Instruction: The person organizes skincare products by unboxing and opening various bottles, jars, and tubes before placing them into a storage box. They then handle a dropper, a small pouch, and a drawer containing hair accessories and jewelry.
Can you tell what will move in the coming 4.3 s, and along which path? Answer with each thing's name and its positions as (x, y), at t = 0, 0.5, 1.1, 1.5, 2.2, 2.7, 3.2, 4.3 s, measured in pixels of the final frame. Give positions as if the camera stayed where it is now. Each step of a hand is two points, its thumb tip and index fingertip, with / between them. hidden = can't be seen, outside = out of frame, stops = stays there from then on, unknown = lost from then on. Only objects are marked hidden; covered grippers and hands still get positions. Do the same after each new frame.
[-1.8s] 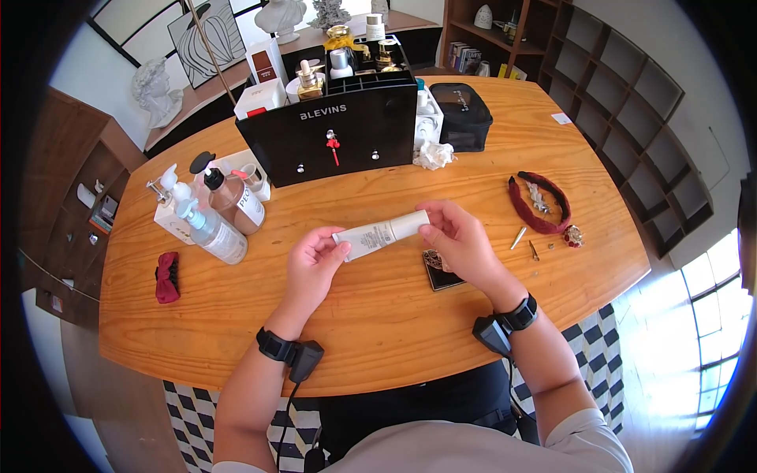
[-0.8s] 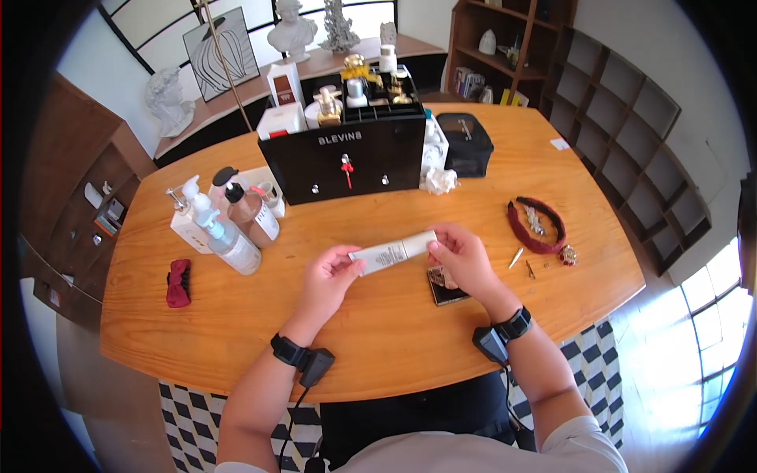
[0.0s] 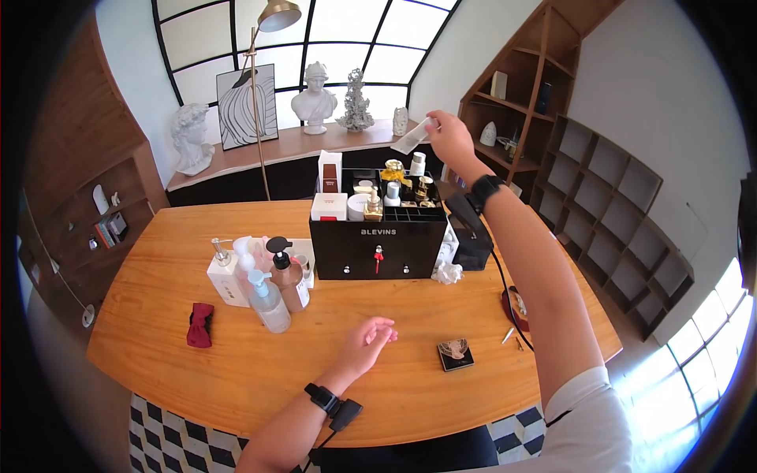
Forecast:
white cosmetic tube: (413, 137) (391, 149) (394, 159) stops
black square compact with gold cameo: (454, 354) (454, 354) (454, 354) (454, 354) (430, 332) (390, 323) (395, 332) (392, 325)
left hand: (388, 329)/(393, 324) (389, 330)/(392, 325) (387, 327)/(391, 324) (388, 328)/(393, 326) (400, 344)/(393, 317) (383, 331)/(391, 315) (378, 319)/(405, 322) (366, 315)/(396, 315)
right hand: (428, 125)/(430, 117) (398, 133)/(397, 128) (396, 150)/(396, 149) (402, 171)/(401, 158) (426, 335)/(429, 316) (395, 349)/(408, 307) (398, 354)/(408, 317) (393, 359)/(393, 331)

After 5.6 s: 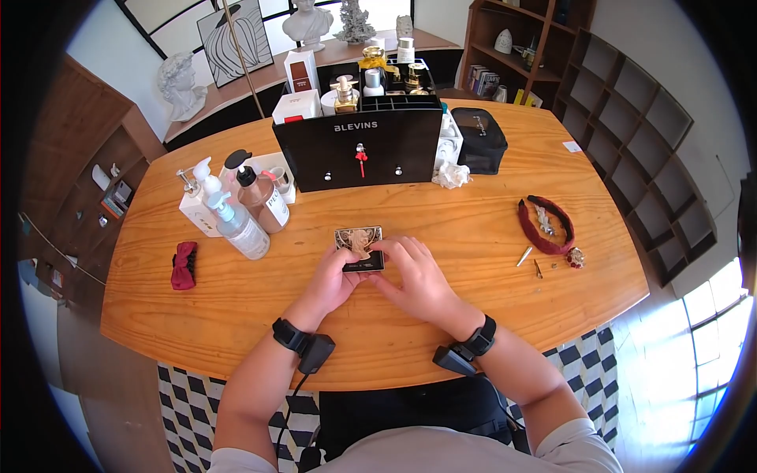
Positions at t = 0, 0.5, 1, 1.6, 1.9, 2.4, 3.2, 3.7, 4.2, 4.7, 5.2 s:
black square compact with gold cameo: (360, 248) (360, 248) (358, 250) (359, 250) (366, 252) (367, 252) (369, 254) (367, 253) (373, 255) stops
right hand: (377, 276)/(378, 247) (377, 276)/(378, 246) (377, 278)/(376, 250) (376, 279)/(375, 250) (384, 276)/(372, 249) (384, 276)/(371, 251) (383, 275)/(373, 243) (381, 276)/(377, 254) (388, 260)/(394, 233) stops

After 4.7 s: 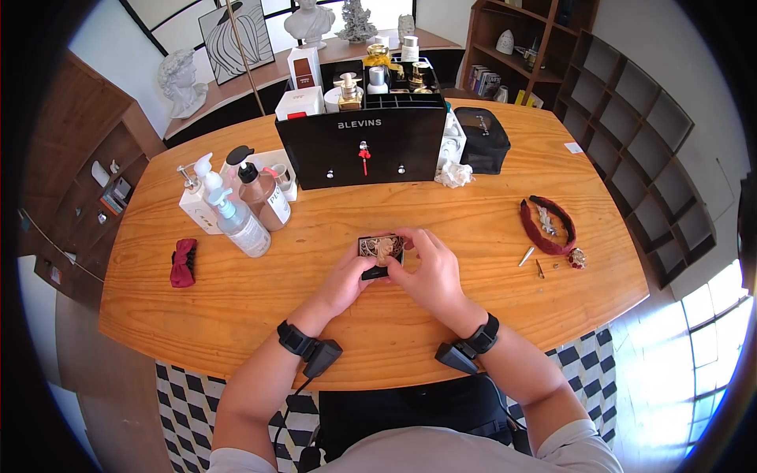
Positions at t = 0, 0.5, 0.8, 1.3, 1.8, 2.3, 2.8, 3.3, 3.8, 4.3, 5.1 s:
right hand: (393, 260)/(401, 235) (395, 255)/(399, 235) (394, 255)/(394, 236) (392, 258)/(395, 235) (380, 277)/(392, 225) stops

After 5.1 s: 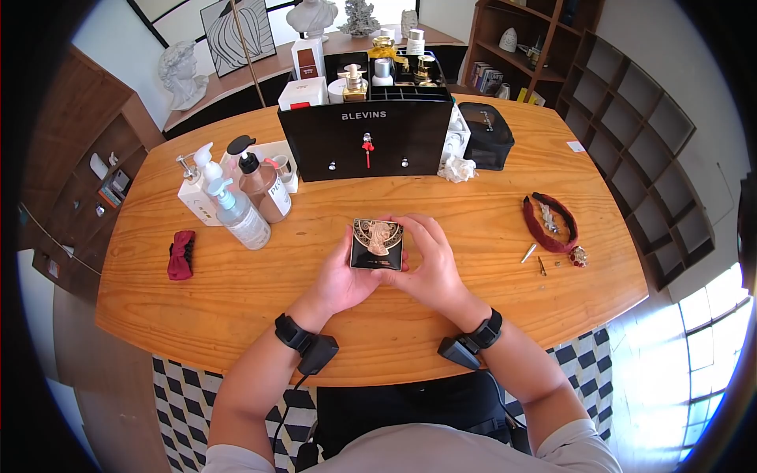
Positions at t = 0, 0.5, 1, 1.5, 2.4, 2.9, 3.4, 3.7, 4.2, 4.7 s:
black square compact with gold cameo: (377, 244) (376, 244) (377, 244) (375, 243) (378, 246) (378, 245) (377, 245) (361, 233) (283, 69) (336, 55)
left hand: (344, 222)/(391, 217) (343, 222)/(390, 219) (342, 221)/(391, 222) (345, 222)/(392, 220) (346, 222)/(391, 217) (345, 222)/(392, 219) (348, 223)/(394, 221) (337, 217)/(378, 214) (280, 67)/(280, 70) (343, 58)/(326, 47)
right hand: (382, 273)/(396, 219) (381, 272)/(397, 219) (379, 273)/(395, 217) (380, 273)/(395, 218) (384, 273)/(392, 222) (384, 272)/(394, 221) (380, 274)/(399, 214) (389, 254)/(417, 203) (409, 239)/(427, 208) (409, 242)/(424, 211)

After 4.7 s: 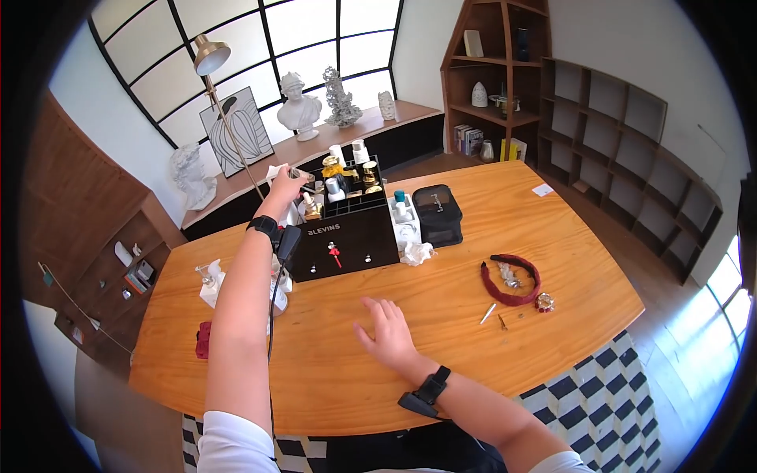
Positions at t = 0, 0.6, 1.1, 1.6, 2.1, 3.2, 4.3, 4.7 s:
black organizer drawer with grey lining: (331, 245) (331, 245) (331, 245) (331, 245) (331, 245) (332, 244) (333, 262) (335, 263)
red tassel charm: (335, 254) (335, 254) (335, 254) (335, 254) (335, 254) hidden (337, 294) (334, 295)
left hand: (305, 180)/(293, 170) (310, 191)/(302, 179) (290, 168)/(290, 166) (318, 315)/(310, 327) (328, 323)/(322, 335) (334, 248)/(327, 255) (341, 300)/(336, 304) (336, 303)/(335, 308)
right hand: (358, 324)/(365, 300) (360, 327)/(362, 304) (358, 329)/(361, 325) (365, 321)/(364, 318) (381, 315)/(380, 307) (418, 313)/(417, 308) stops

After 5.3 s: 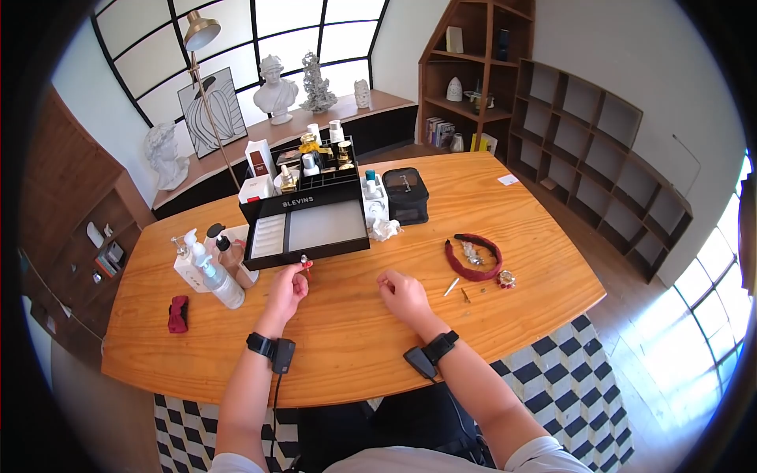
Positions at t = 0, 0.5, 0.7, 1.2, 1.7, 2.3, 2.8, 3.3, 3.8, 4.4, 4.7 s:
left hand: (299, 264)/(308, 266) (298, 264)/(300, 271) (293, 253)/(294, 261) (306, 271)/(305, 275) (296, 272)/(292, 275) (312, 254)/(300, 261) (308, 255)/(300, 260) (296, 258)/(291, 263) (313, 282)/(309, 283) (285, 250)/(282, 250) (294, 284)/(290, 285)

